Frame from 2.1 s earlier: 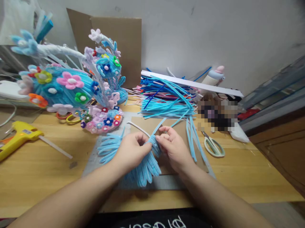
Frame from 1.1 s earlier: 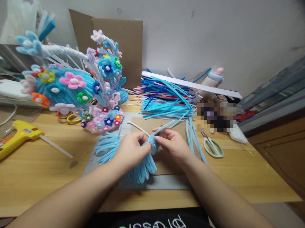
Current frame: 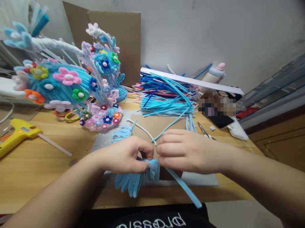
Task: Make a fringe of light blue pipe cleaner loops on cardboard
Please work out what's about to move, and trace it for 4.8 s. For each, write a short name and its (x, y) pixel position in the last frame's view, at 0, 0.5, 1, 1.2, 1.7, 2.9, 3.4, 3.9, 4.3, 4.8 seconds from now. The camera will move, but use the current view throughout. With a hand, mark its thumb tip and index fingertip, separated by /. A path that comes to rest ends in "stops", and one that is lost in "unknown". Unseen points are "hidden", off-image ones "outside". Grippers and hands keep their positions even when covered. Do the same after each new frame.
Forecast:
light blue pipe cleaner loop fringe: (132, 166) (132, 167) (130, 165) (131, 166) (130, 167) (130, 163) (132, 161) (131, 163) (133, 162) (141, 158)
small brown cardboard template: (167, 174) (167, 173) (163, 169) (163, 168) (164, 174) (164, 165) (163, 150) (163, 150) (170, 142) hidden
left hand: (148, 166)/(149, 168) (149, 164)/(149, 167) (149, 161)/(146, 163) (147, 161)/(147, 164) (150, 162)/(148, 163) (148, 158)/(147, 160) (148, 142)/(152, 137) (154, 148)/(147, 151) (155, 144)/(147, 150) (156, 150)/(151, 150)
right hand: (166, 163)/(163, 166) (165, 154)/(167, 159) (160, 158)/(160, 159) (158, 155)/(157, 159) (161, 159)/(158, 161) (157, 155)/(158, 154) (160, 143)/(156, 139) (165, 140)/(162, 140) (174, 129)/(176, 121) (159, 145)/(156, 141)

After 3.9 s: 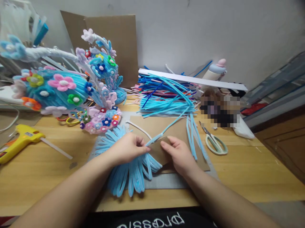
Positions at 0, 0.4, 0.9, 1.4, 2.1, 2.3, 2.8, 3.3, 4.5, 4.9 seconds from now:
light blue pipe cleaner loop fringe: (129, 166) (130, 164) (139, 161) (141, 160) (143, 155) (143, 157) (145, 160) (142, 158) (141, 161) (139, 159)
small brown cardboard template: (161, 152) (168, 143) hidden hidden hidden hidden hidden hidden hidden hidden
left hand: (152, 150)/(145, 153) (153, 146)/(145, 152) (154, 152)/(149, 152) (154, 152)/(153, 153) (153, 151)/(153, 150) (154, 151)/(154, 152) (156, 150)/(156, 152) (155, 149)/(153, 151) (154, 152)/(155, 153) (153, 150)/(152, 152)
right hand: (162, 141)/(160, 142) (172, 130)/(174, 122) (156, 147)/(154, 142) (157, 150)/(155, 145) (156, 149)/(156, 147) (155, 152)/(156, 150) (157, 151)/(157, 150) (154, 150)/(155, 151) (155, 152)/(157, 152) (159, 146)/(160, 147)

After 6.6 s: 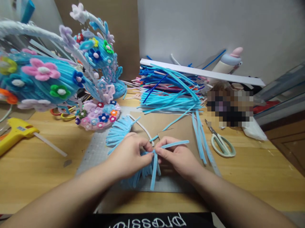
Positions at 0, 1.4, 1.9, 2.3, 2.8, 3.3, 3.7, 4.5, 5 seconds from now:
light blue pipe cleaner loop fringe: (135, 162) (136, 162) (135, 162) (136, 162) (138, 161) (139, 162) (138, 160) (140, 152) (144, 148)
left hand: (153, 153)/(152, 156) (155, 155)/(153, 155) (154, 153)/(155, 153) (156, 155)/(155, 157) (155, 152)/(155, 152) (158, 156)/(157, 155) (160, 152)/(156, 154) (143, 135)/(144, 136) (152, 133)/(148, 142)
right hand: (154, 150)/(157, 152) (156, 148)/(159, 151) (157, 147)/(159, 149) (158, 148)/(160, 150) (164, 139)/(166, 142) (164, 137)/(166, 144) (165, 144)/(167, 146) (159, 152)/(156, 145) (163, 143)/(160, 132)

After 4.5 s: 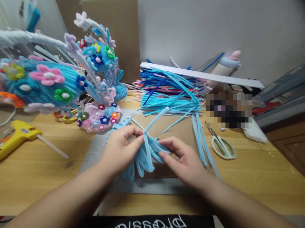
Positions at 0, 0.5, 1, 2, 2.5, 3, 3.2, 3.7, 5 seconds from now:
light blue pipe cleaner loop fringe: (141, 153) (144, 150) (153, 136) (151, 133) (150, 136) (151, 138) stops
left hand: (144, 137)/(144, 138) (152, 135)/(148, 144) (160, 115)/(156, 126) (154, 124)/(148, 130) (154, 122)/(150, 131) (156, 123)/(153, 130) (155, 121)/(154, 126) (155, 122)/(153, 126) (157, 123)/(157, 123)
right hand: (159, 154)/(156, 147) (163, 145)/(160, 134) (173, 137)/(175, 139) (172, 138)/(172, 146) (174, 137)/(172, 145) (173, 140)/(172, 139) (169, 138)/(169, 141) (166, 139)/(166, 144) (168, 138)/(165, 141)

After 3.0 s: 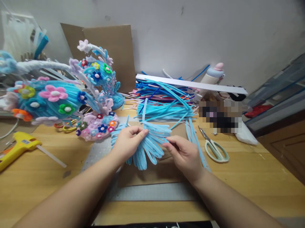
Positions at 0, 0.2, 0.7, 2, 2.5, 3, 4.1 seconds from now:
left hand: (149, 131)/(148, 137) (148, 129)/(148, 133) (148, 130)/(147, 134) (149, 130)/(150, 130) (148, 129)/(146, 132) (150, 130)/(148, 133) (148, 130)/(145, 131)
right hand: (165, 146)/(164, 144) (162, 144)/(163, 146) (160, 145)/(160, 150) (161, 144)/(159, 147) (157, 147)/(155, 153) (163, 144)/(160, 150) (157, 149)/(161, 157)

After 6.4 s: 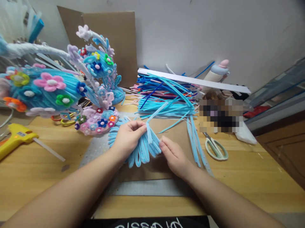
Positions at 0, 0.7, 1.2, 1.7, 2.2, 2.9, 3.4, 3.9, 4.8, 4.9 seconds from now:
light blue pipe cleaner loop fringe: (142, 144) (132, 150) (135, 156) (134, 158) (134, 159) (133, 160) (136, 160) (134, 161) (141, 161) (141, 162)
left hand: (151, 126)/(149, 128) (155, 152)/(155, 154) (157, 154)/(154, 154) (157, 156)/(155, 158) (157, 156)/(157, 158) (156, 151)/(154, 154) (157, 154)/(158, 157) (153, 155)/(160, 162) (158, 147)/(160, 155) (159, 149)/(159, 156)
right hand: (159, 143)/(163, 153) (163, 153)/(158, 151) (158, 151)/(159, 155) (159, 149)/(161, 155) (159, 149)/(161, 154) (168, 140)/(165, 137) (166, 135)/(159, 145) (166, 139)/(162, 153) (172, 131)/(169, 145) (171, 131)/(168, 144)

